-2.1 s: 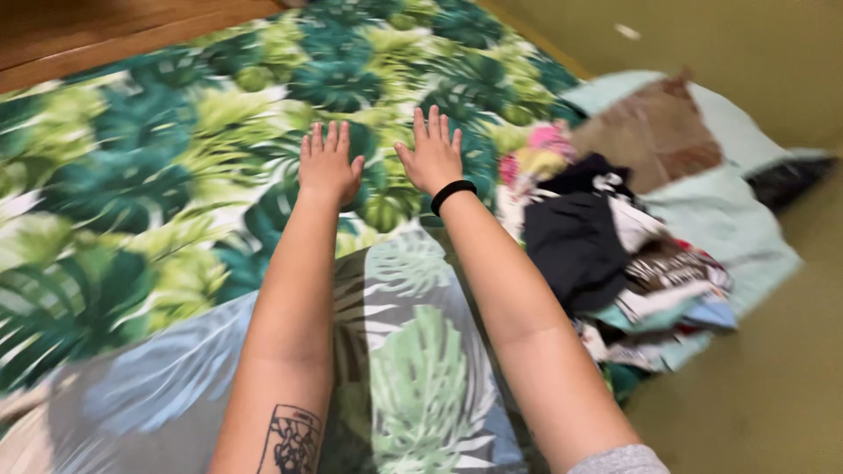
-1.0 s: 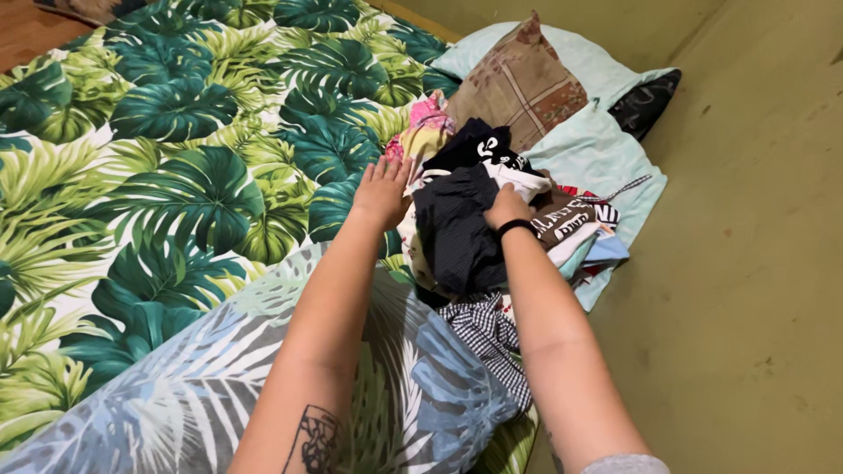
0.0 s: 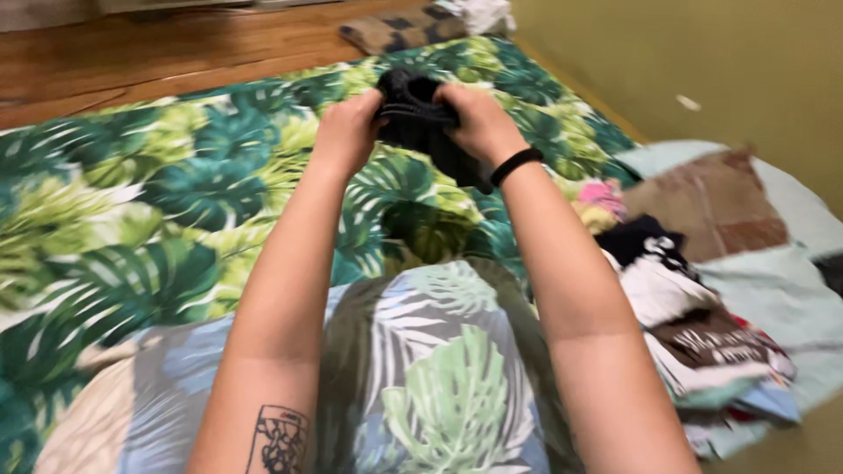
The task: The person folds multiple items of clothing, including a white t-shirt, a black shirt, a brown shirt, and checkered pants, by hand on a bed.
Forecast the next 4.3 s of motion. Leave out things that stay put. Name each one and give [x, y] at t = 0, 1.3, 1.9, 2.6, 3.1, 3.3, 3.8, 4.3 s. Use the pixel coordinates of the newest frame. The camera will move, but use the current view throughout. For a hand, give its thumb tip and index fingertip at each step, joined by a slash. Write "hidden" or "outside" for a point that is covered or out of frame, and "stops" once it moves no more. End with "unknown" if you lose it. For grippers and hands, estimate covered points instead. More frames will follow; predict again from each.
dark pinstriped shorts: [421, 121] [263, 189] [279, 172] [282, 173] [264, 142] [260, 128] [291, 220] [268, 199]
left hand: [385, 119]/[374, 110] [200, 125]/[176, 118] [226, 115]/[233, 124] [251, 174]/[230, 137] [206, 130]/[201, 111] [233, 170]/[236, 148] [291, 257]/[285, 252] [247, 192]/[242, 190]
right hand: [449, 125]/[439, 99] [359, 173]/[365, 174] [285, 111]/[281, 104] [290, 129]/[289, 102] [323, 126]/[312, 105] [328, 148]/[319, 126] [362, 258]/[353, 255] [306, 196]/[313, 192]

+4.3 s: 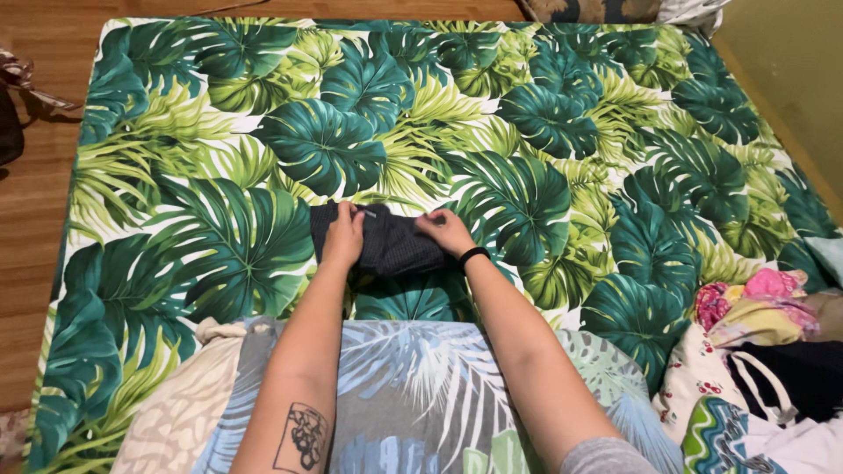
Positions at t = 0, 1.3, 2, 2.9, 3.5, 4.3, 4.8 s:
dark pinstriped shorts: [386, 241] [248, 231] [65, 322] [116, 401] stops
white t-shirt with colorful print: [764, 445] [764, 445] [764, 445] [764, 445] [764, 445] [764, 445] [726, 427]
left hand: [359, 214]/[354, 208] [242, 230]/[227, 232] [111, 317]/[103, 324] [380, 234]/[368, 193] [641, 306]/[668, 264] [758, 429]/[808, 408] [745, 413]/[789, 390]
right hand: [421, 223]/[429, 218] [338, 199]/[344, 186] [218, 245]/[219, 228] [477, 228]/[501, 200] [747, 331]/[802, 321] outside [776, 470]/[789, 473]

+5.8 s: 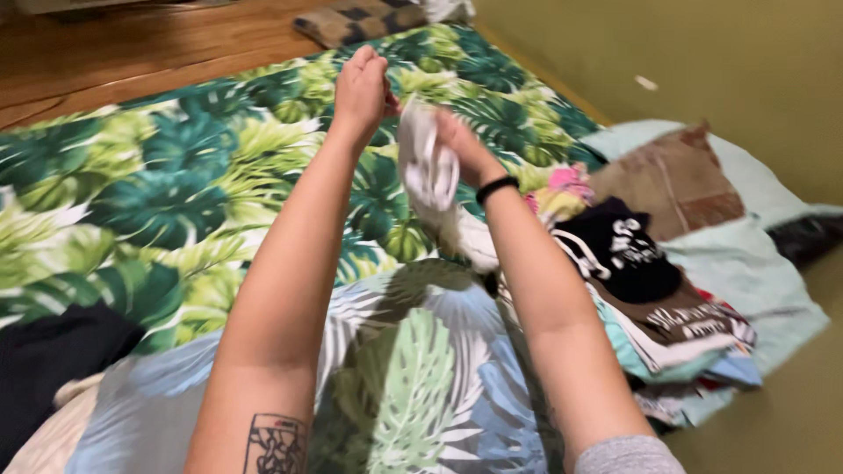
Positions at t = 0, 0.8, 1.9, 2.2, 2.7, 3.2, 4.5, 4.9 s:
white t-shirt with colorful print: [432, 171] [419, 264] [241, 235] [223, 210] [229, 206] [227, 238] [273, 214] [282, 247]
left hand: [389, 66]/[388, 77] [288, 262]/[281, 250] [207, 158]/[217, 144] [80, 151]/[93, 127] [3, 145]/[16, 132] outside [249, 300]/[254, 297] [223, 325]/[212, 334]
right hand: [429, 125]/[417, 117] [371, 278]/[368, 269] [358, 281]/[344, 271] [358, 181]/[365, 165] [387, 143]/[391, 132] [403, 192]/[407, 194] [373, 236]/[375, 235] [410, 265]/[412, 267]

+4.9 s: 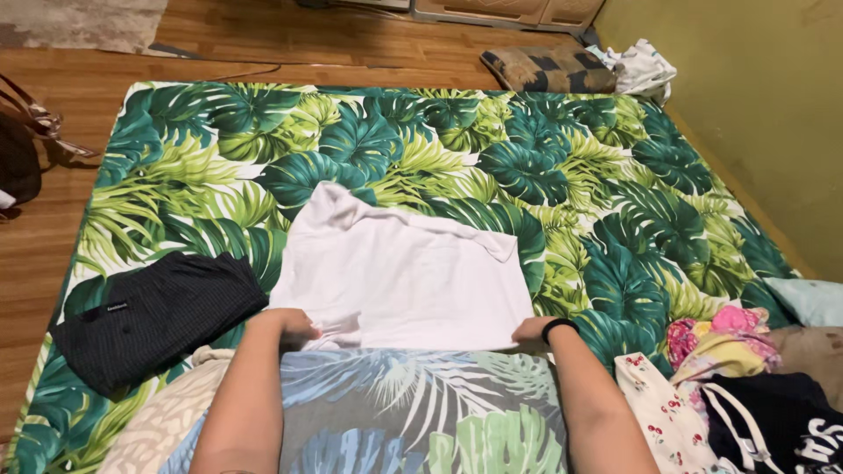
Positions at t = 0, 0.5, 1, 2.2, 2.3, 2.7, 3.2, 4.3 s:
white t-shirt with colorful print: [399, 283] [400, 252] [389, 244] [401, 271] [400, 273] [400, 283] [397, 262] [392, 274]
left hand: [318, 336]/[305, 339] [298, 239]/[288, 230] [289, 258]/[279, 259] [286, 304]/[276, 304] [284, 308]/[275, 307] [286, 283]/[281, 279] [304, 242]/[289, 234] [309, 233]/[314, 218]
right hand: [513, 341]/[514, 342] [526, 238]/[527, 237] [503, 267]/[508, 272] [524, 297]/[540, 290] [534, 299]/[542, 294] [461, 272]/[464, 255] [345, 240]/[359, 236] [479, 249]/[483, 244]

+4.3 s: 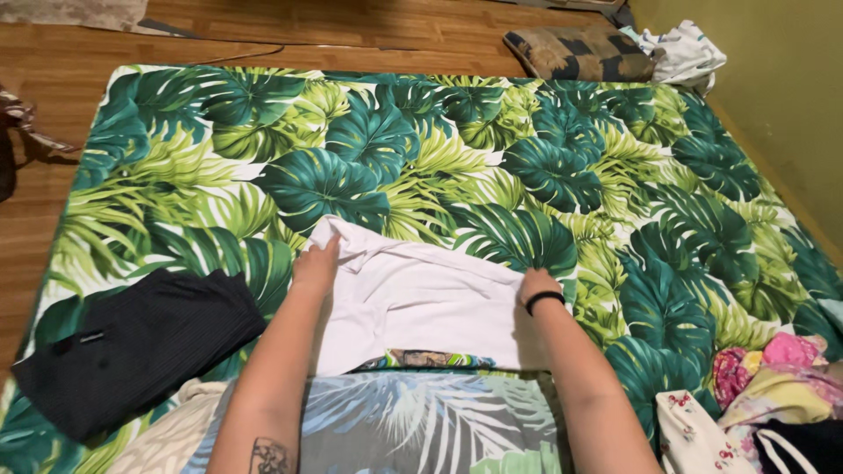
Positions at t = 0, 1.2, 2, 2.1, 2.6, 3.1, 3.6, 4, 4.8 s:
white t-shirt with colorful print: [424, 308] [430, 321] [435, 323] [436, 321] [439, 320] [432, 320] [441, 270] [428, 280] [398, 288]
left hand: [329, 259]/[335, 240] [321, 329]/[304, 352] [313, 325]/[327, 308] [323, 303]/[330, 296] [319, 298]/[312, 297] [326, 311]/[295, 307] [319, 252]/[306, 243] [314, 286]/[283, 271] [308, 295]/[288, 294]
right hand: [525, 282]/[529, 275] [558, 333]/[557, 324] [381, 319]/[371, 313] [382, 287]/[376, 286] [406, 279]/[410, 279] [539, 319]/[560, 327] [571, 260]/[581, 260] [545, 279]/[556, 281] [482, 236]/[498, 223]

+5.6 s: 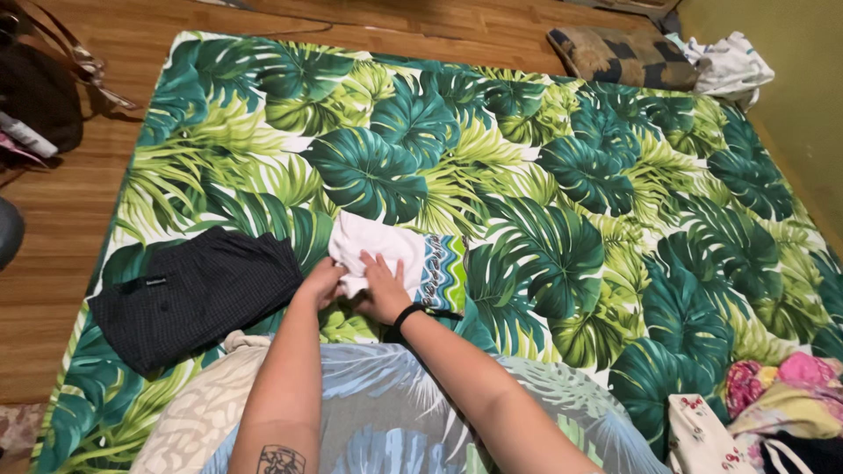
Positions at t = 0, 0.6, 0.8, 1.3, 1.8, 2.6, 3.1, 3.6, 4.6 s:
white t-shirt with colorful print: [399, 266] [430, 255] [427, 270] [427, 266] [390, 224] [346, 192] [345, 213] hidden hidden
left hand: [347, 269]/[350, 261] [385, 237]/[389, 242] [390, 258]/[385, 271] [417, 287]/[377, 244] [369, 231]/[354, 184] [327, 247]/[323, 237] [488, 249]/[492, 210] [718, 342]/[752, 301] [756, 412]/[798, 386]
right hand: [361, 308]/[365, 269] [463, 201]/[457, 198] [464, 227]/[466, 233] [442, 278]/[452, 271] [414, 222]/[408, 187] [383, 243]/[385, 222] [527, 253]/[550, 222] [788, 364]/outside outside

